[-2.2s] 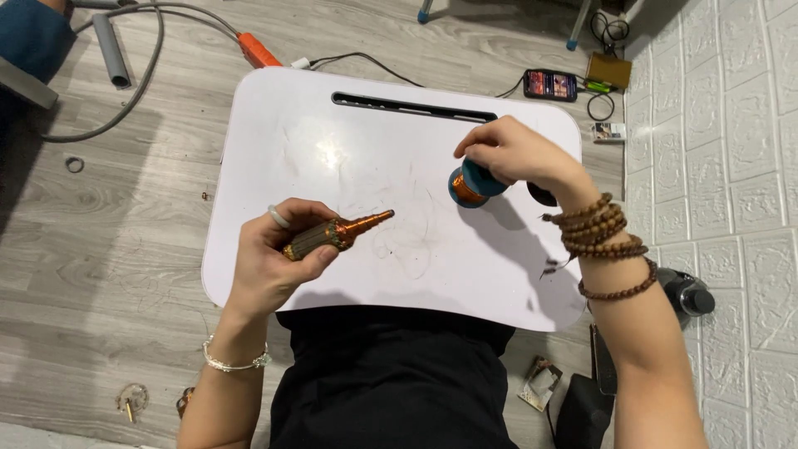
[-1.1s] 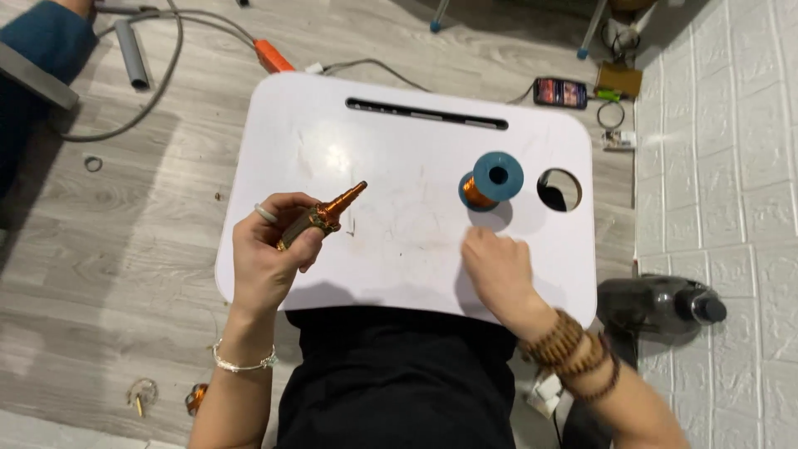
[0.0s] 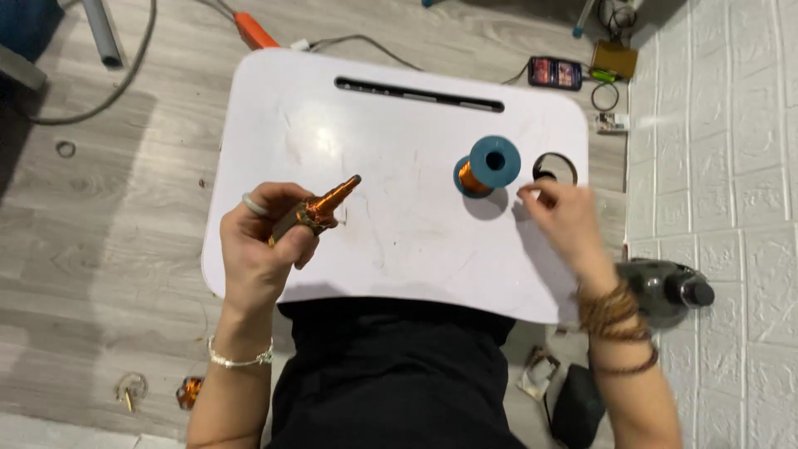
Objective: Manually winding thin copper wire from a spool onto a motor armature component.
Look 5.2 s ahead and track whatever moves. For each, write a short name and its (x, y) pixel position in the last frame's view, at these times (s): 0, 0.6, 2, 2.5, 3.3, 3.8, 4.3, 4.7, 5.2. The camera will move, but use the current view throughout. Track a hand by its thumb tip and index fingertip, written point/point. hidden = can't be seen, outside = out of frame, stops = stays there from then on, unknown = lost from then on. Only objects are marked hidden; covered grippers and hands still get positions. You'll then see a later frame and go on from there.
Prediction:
copper-wound motor armature: (313, 213) (333, 225) (340, 240) (362, 264) (311, 210) (220, 195) (254, 204) (336, 218) (334, 215)
left hand: (313, 228)/(306, 196) (337, 235)/(329, 208) (338, 264)/(337, 228) (358, 284)/(362, 255) (316, 222)/(304, 200) (217, 204)/(203, 187) (251, 215)/(238, 197) (335, 229)/(328, 210) (337, 223)/(330, 207)
right hand: (524, 196)/(522, 191) (464, 168)/(461, 168) (460, 148)/(464, 144) (494, 146)/(492, 148) (431, 201)/(427, 180) (501, 241)/(505, 199) (424, 153)/(434, 139) (508, 121)/(501, 126) (470, 208)/(472, 209)

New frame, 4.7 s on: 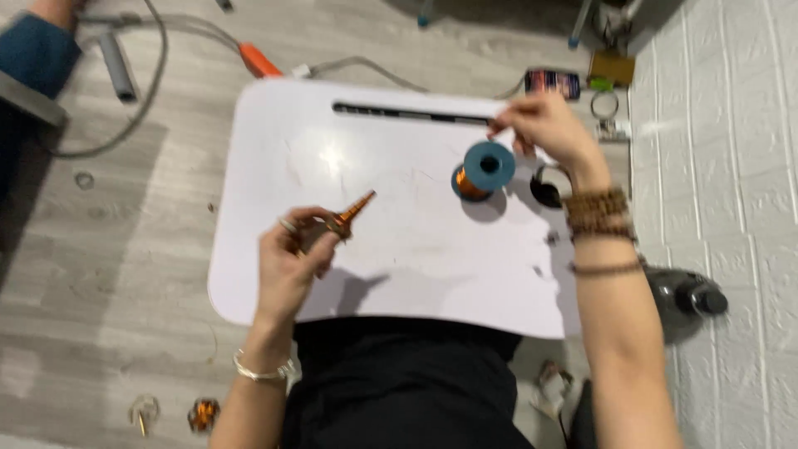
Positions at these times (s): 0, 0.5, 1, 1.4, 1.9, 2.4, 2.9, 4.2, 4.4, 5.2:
copper-wound motor armature: (337, 223) (335, 221) (289, 221) (323, 219) (382, 203) (380, 226) (399, 232) (464, 252) (466, 252) (462, 247)
thin copper wire strand: hidden hidden hidden hidden (439, 174) (431, 210) (453, 240) (481, 219) (483, 224) (488, 242)
left hand: (336, 234)/(329, 217) (337, 228)/(330, 213) (285, 230)/(278, 215) (325, 233)/(317, 213) (385, 211)/(379, 196) (382, 232)/(376, 217) (401, 241)/(393, 222) (453, 253)/(456, 244) stops
right hand: (499, 117)/(492, 122) (467, 204)/(470, 205) (446, 173)/(441, 177) (471, 134)/(472, 131) (508, 191)/(506, 189) (441, 223)/(434, 216) (456, 236)/(453, 240) (489, 237)/(476, 229) (479, 248)/(479, 238) (490, 246)/(500, 232)

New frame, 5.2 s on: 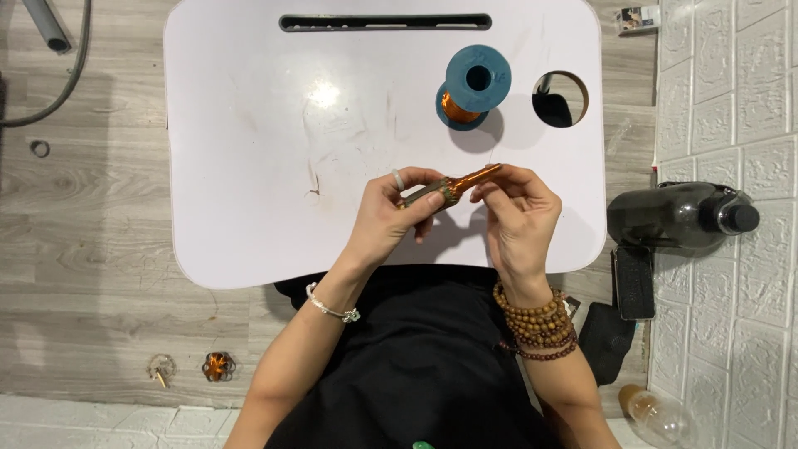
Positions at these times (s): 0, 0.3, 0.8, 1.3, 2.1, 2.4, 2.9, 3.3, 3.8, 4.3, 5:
copper-wound motor armature: (448, 190) (422, 192) (432, 226) (429, 247) (406, 206) (402, 200) (394, 191) (392, 199) (391, 195) stops
thin copper wire strand: (478, 183) (481, 188) (460, 186) (436, 184) (426, 220) (418, 222) (425, 222) (423, 234) (431, 235) (434, 242) (431, 245)
left hand: (439, 195)/(441, 182) (410, 191)/(420, 183) (421, 235)/(424, 214) (418, 251)/(423, 229) (382, 209)/(402, 193) (380, 204)/(398, 191) (389, 215)/(401, 177) (388, 213)/(404, 181) (384, 208)/(401, 185) (381, 204)/(397, 173) (378, 206)/(395, 174)
right hand: (481, 186)/(493, 169) (496, 182)/(503, 167) (471, 211)/(467, 179) (427, 236)/(421, 214) (427, 219)/(429, 221) (424, 223)/(418, 221) (436, 225)/(428, 225) (438, 240)/(428, 237) (447, 242)/(437, 239) (449, 247)/(439, 244) (445, 248)/(436, 246)

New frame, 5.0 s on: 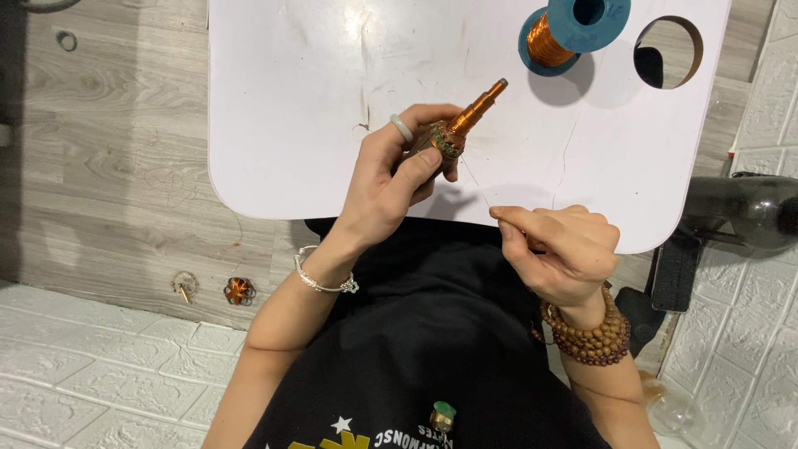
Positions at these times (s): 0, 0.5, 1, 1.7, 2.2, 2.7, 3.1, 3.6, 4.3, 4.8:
copper-wound motor armature: (449, 136) (455, 135) (447, 129) (449, 130) (443, 130) (468, 183) (504, 240) (516, 256) (498, 212) (480, 159)
thin copper wire strand: (489, 206) (484, 209) (481, 215) (481, 220) (488, 220) (493, 211) (497, 204) (503, 196) (518, 172) (533, 160)
left hand: (438, 152)/(461, 114) (452, 157)/(467, 115) (446, 154)/(462, 111) (453, 153)/(462, 116) (446, 145)/(461, 109) (463, 211)/(484, 160) (488, 272)/(523, 217) (498, 281)/(495, 235) (474, 250)/(507, 167) (467, 180)/(499, 142)
right hand: (505, 212)/(496, 208) (499, 216)/(486, 211) (495, 225)/(482, 220) (492, 228)/(477, 223) (501, 230)/(491, 226) (512, 232)/(542, 131) (512, 233)/(492, 198) (515, 208)/(502, 205) (514, 214)/(505, 196) (492, 184)/(487, 181)

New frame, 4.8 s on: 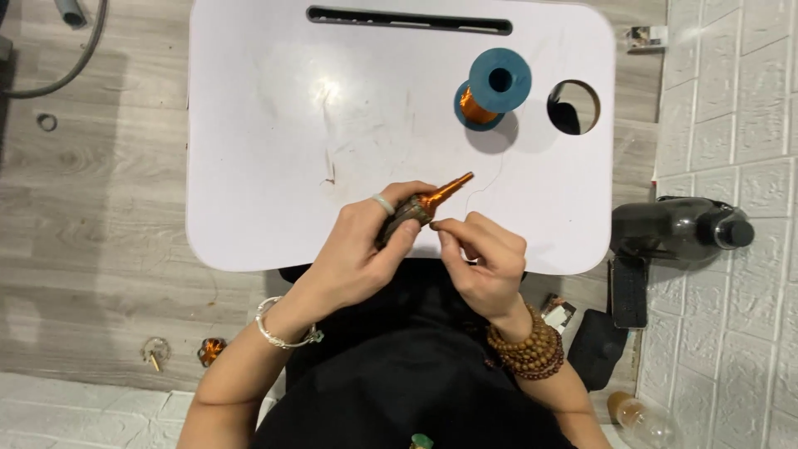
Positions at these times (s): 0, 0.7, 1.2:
thin copper wire strand: (466, 206) (434, 235) (431, 243)
right hand: (437, 228)/(433, 226) (444, 239)/(433, 239) (444, 247)/(433, 248)

